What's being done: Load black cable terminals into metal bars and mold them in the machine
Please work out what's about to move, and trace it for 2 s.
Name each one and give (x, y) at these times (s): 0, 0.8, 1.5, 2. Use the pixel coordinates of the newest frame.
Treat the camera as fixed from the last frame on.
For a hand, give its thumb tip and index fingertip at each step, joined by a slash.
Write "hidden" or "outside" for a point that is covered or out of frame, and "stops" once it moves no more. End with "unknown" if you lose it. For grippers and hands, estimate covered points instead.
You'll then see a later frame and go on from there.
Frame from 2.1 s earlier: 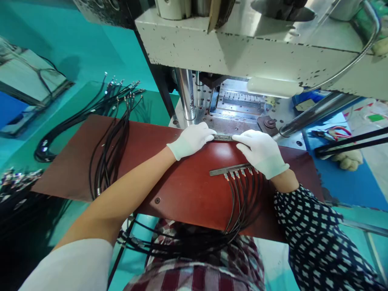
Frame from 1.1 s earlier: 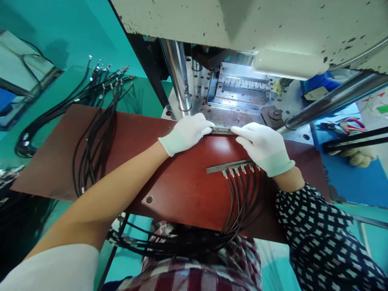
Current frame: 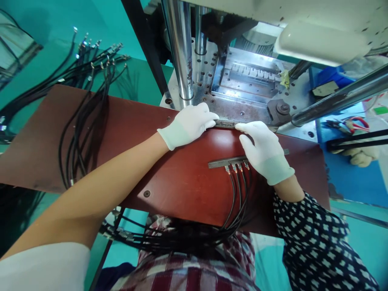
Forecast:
slotted metal bar: (226, 124) (230, 125) (231, 131) (240, 133)
left hand: (213, 121)/(212, 120) (214, 122)/(214, 119) (215, 130)/(223, 126) (251, 162)/(244, 156)
right hand: (244, 134)/(234, 127) (252, 136)/(247, 134) outside unknown

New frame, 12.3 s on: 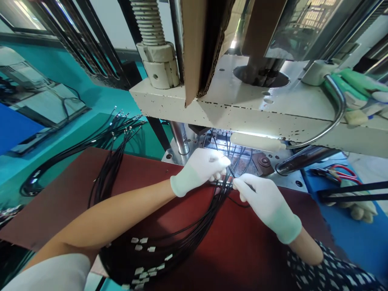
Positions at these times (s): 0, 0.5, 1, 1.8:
bunch of black cables fitted to a bar: (203, 226) (206, 218) (207, 215) (212, 231)
left hand: (231, 159)/(225, 171) (226, 147)/(226, 154) (237, 161)/(235, 173) (241, 187)/(247, 188)
right hand: (236, 177)/(245, 194) (237, 165)/(234, 170) (242, 166)/(241, 179) (243, 165)/(251, 183)

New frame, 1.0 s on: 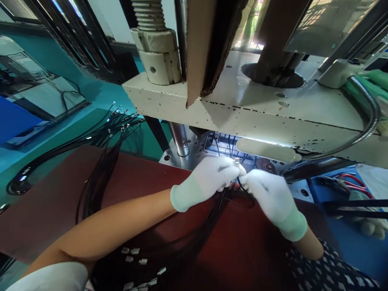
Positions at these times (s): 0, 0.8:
bunch of black cables fitted to a bar: (206, 228) (212, 252)
left hand: (242, 169)/(239, 182) (245, 199)/(252, 200)
right hand: (247, 174)/(245, 188) (248, 174)/(257, 194)

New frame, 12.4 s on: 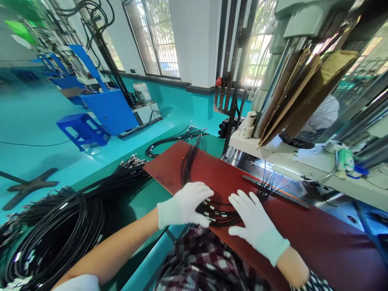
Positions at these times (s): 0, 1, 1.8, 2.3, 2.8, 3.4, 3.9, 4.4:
slotted metal bar: (276, 192) (276, 192) (276, 192) (276, 192) (276, 194) (228, 182) (258, 199) (262, 196)
bundle of black cables with terminals: (187, 168) (186, 181) outside outside outside outside outside outside
left hand: (210, 219)/(212, 194) (196, 162)/(192, 158) unknown
right hand: (231, 227)/(229, 202) (235, 217)/(224, 204) unknown

